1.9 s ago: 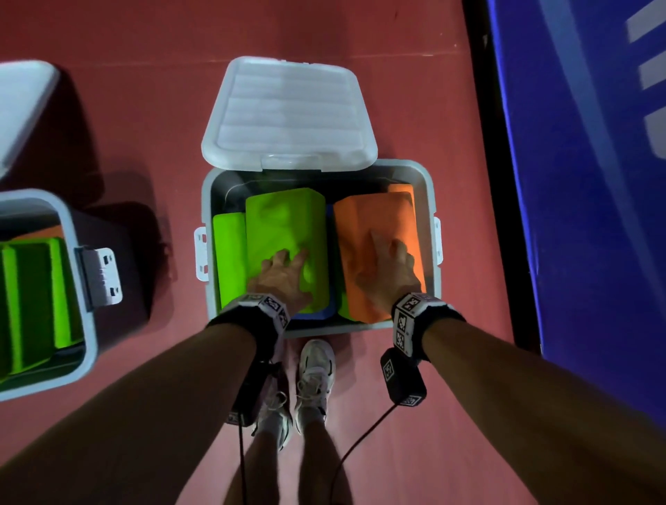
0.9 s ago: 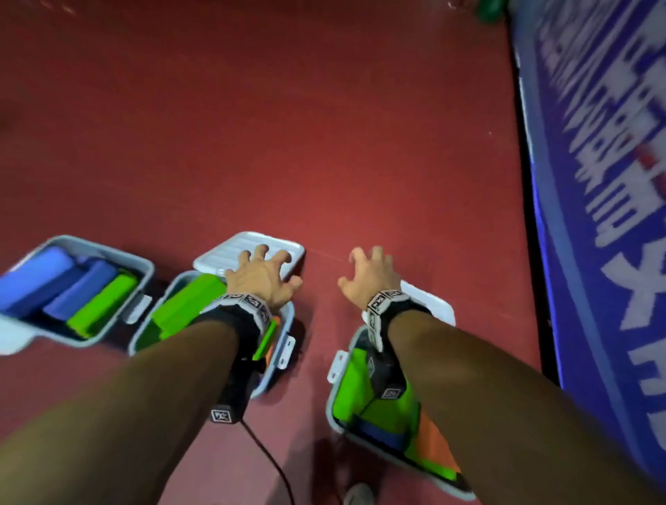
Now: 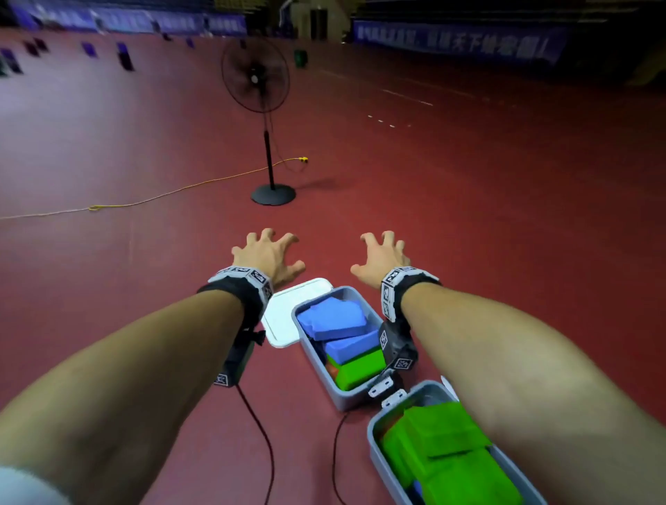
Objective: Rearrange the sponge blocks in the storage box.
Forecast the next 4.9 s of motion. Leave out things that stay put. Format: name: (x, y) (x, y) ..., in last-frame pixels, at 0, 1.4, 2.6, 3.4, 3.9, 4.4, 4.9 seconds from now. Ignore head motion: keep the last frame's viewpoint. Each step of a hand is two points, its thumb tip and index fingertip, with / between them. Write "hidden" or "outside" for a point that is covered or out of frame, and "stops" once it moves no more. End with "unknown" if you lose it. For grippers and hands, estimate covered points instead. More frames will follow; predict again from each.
blue sponge block: (338, 315) (338, 315) (338, 315) (331, 320) (335, 321) (327, 284) (304, 277)
left hand: (305, 261)/(297, 234) (319, 239)/(331, 231) (314, 285)/(326, 284) (323, 313)/(327, 318) (328, 316)/(332, 322) (321, 284)/(329, 273) (300, 287)/(307, 275)
right hand: (356, 267)/(364, 240) (340, 267)/(362, 258) (330, 303)/(345, 303) (327, 317)/(342, 315) (330, 316)/(344, 313) (330, 300)/(345, 292) (315, 313)/(337, 305)

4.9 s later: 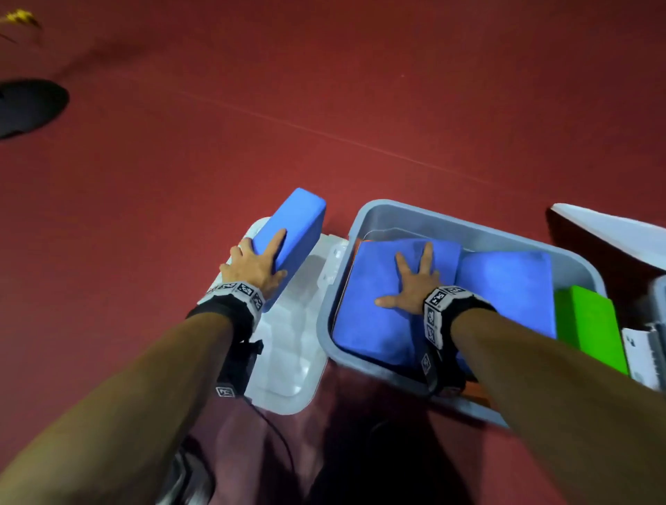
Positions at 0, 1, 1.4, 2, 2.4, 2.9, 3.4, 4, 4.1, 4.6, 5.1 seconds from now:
blue sponge block: (288, 239) (297, 303) stops
blue sponge block: (390, 302) (392, 299) (417, 249) (245, 237) (252, 278) (273, 293) stops
blue sponge block: hidden hidden hidden (417, 279) (417, 279) (417, 279) (437, 282) (443, 280) (442, 280) (467, 256) (368, 152)
blue sponge block: (510, 289) (510, 289) (510, 289) (510, 289) (510, 289) (508, 293) (493, 309) (569, 287) (579, 292) (575, 296) (461, 207)
left hand: (285, 268)/(279, 229) (356, 275)/(338, 253) (397, 277)/(365, 241) (238, 259)/(227, 224) (259, 297)/(252, 270) (309, 278)/(293, 251) (444, 346)/(446, 290) (437, 324)/(454, 299) (439, 339)/(448, 299) (453, 308)/(453, 267) (358, 237)/(354, 182)
right hand: (376, 304)/(401, 254) (394, 293)/(438, 243) (422, 248)/(481, 208) (343, 293)/(351, 264) (376, 306)/(385, 277) (426, 318)/(446, 272) (495, 316)/(565, 286) (583, 290)/(645, 250) (591, 295)/(634, 263) (591, 303)/outside (470, 215)/(527, 188)

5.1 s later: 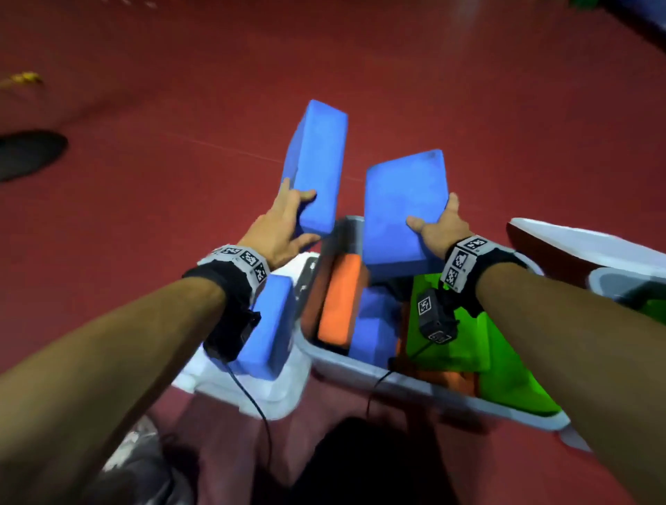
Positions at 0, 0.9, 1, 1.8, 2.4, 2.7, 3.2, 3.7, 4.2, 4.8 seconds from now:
blue sponge block: (315, 167) (228, 280) hidden hidden hidden hidden hidden hidden hidden hidden
blue sponge block: (406, 213) (290, 229) (266, 237) (231, 268) stops
orange sponge block: (341, 299) (341, 299) (341, 299) (341, 299) (339, 287) (337, 294) (335, 299) (338, 282) stops
left hand: (315, 238)/(309, 193) (245, 271)/(225, 246) (233, 256)/(224, 243) (315, 281)/(307, 246) (324, 306)/(322, 252) (323, 305)/(322, 252) (324, 306)/(321, 252) (342, 291)/(334, 248) (341, 292)/(342, 256) (343, 299)/(340, 265)
right hand: (410, 218)/(457, 194) (288, 233)/(324, 217) (267, 240)/(302, 228) (362, 287)/(372, 276) (342, 278)/(358, 242) (337, 280)/(349, 261) (331, 267)/(338, 260) (342, 268)/(356, 253) (349, 267)/(350, 281) (353, 278)/(355, 272)

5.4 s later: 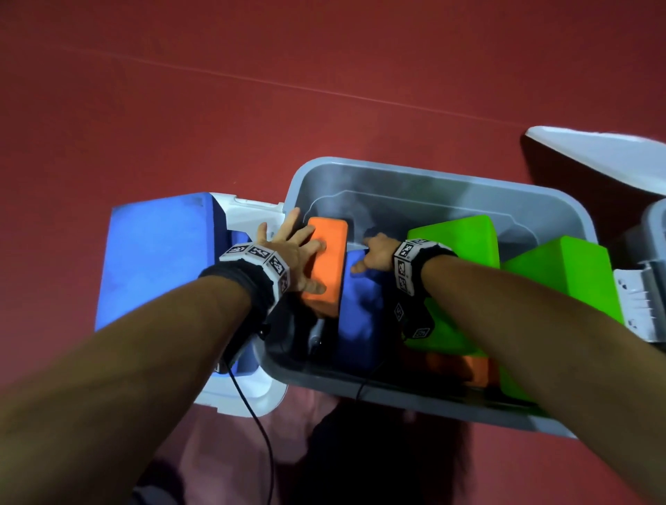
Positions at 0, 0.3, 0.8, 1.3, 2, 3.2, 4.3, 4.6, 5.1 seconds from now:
orange sponge block: (325, 266) (326, 266) (340, 269) (335, 264) (332, 328) (322, 321) (327, 315) (338, 322) (338, 322)
blue sponge block: (362, 307) (363, 307) (375, 307) (396, 277) (402, 218) (337, 219) (338, 223) (350, 226) (350, 226)
green sponge block: (454, 266) (454, 266) (454, 266) (454, 266) (454, 266) (454, 266) (454, 266) (430, 288) (418, 284)
left hand: (321, 293)/(321, 244) (325, 291)/(323, 235) (348, 291)/(344, 245) (340, 284)/(338, 220) (342, 349)/(325, 261) (322, 311)/(335, 229) (325, 314)/(335, 241) (324, 318)/(336, 240) (331, 320)/(343, 246)
right hand: (351, 270)/(365, 244) (364, 275)/(373, 246) (367, 244)/(382, 259) (405, 232)/(421, 233) (390, 190)/(420, 166) (337, 225)/(338, 219) (336, 241)/(349, 228) (420, 225)/(432, 207) (408, 256)/(456, 237)

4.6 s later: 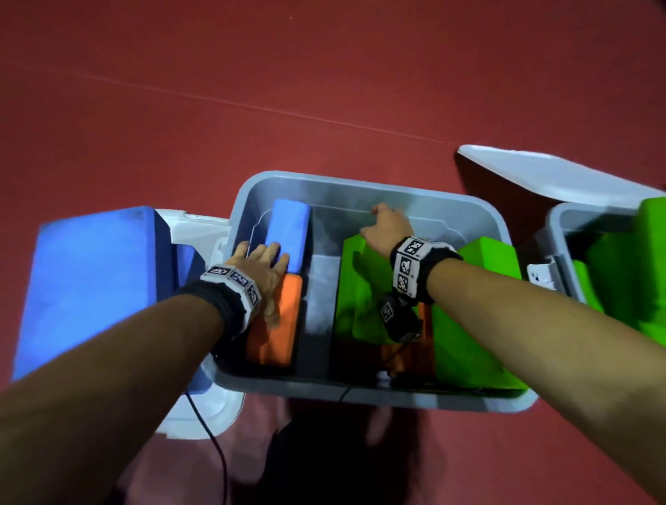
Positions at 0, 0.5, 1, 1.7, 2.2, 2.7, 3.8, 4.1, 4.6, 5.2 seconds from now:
green sponge block: (366, 286) (359, 286) (329, 292) (322, 288) (330, 293) (332, 287) (333, 252) stops
orange sponge block: (406, 354) (406, 354) (406, 354) (406, 354) (406, 354) (406, 354) (369, 315) (367, 322) (387, 309) (359, 327)
left hand: (274, 325)/(285, 250) (281, 327)/(292, 255) (282, 327)/(292, 251) (282, 326)/(290, 251) (283, 330)/(295, 250) (302, 329)/(299, 256) (318, 282)/(324, 243) (315, 282)/(323, 241) (312, 290)/(322, 243) (330, 266)/(320, 245)
right hand: (362, 232)/(373, 216) (354, 261)/(397, 242) (348, 295)/(353, 257) (336, 329)/(333, 268) (339, 301)/(325, 266) (317, 281)/(336, 262) (371, 279)/(390, 266) (373, 282)/(396, 260) (383, 294)/(420, 234) (361, 318)/(409, 259)

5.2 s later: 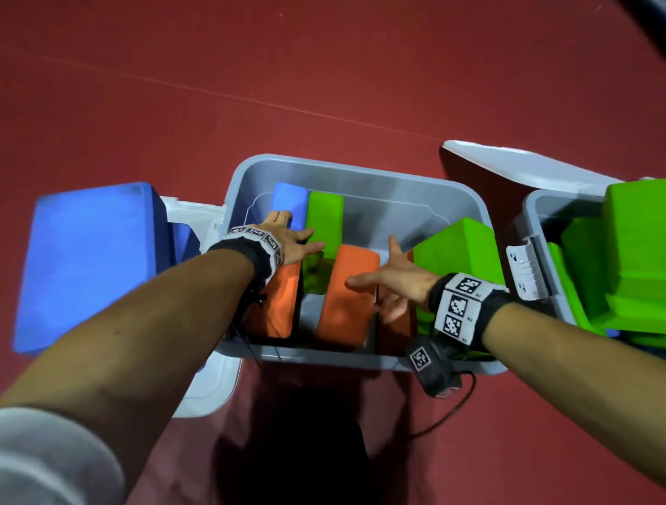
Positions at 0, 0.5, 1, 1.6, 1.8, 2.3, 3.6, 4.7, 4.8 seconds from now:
orange sponge block: (350, 297) (347, 307) (324, 295) (311, 300) stops
green sponge block: (460, 266) (460, 266) (460, 266) (460, 266) (460, 266) (462, 290) (397, 200) (359, 235) (361, 235)
left hand: (322, 242)/(312, 225) (314, 249)/(311, 223) (317, 237)/(315, 225) (301, 285)/(308, 226) (302, 286)/(310, 226) (323, 295)/(330, 236) (323, 296)/(331, 235) (323, 289)/(348, 234) (324, 287)/(347, 241)
right hand: (351, 288)/(397, 236) (340, 298)/(346, 271) (331, 281)/(340, 253) (312, 281)/(330, 252) (337, 275)/(358, 250) (445, 249)/(462, 223) (406, 185)/(439, 145) (349, 242)/(351, 238) (354, 241)/(352, 242)

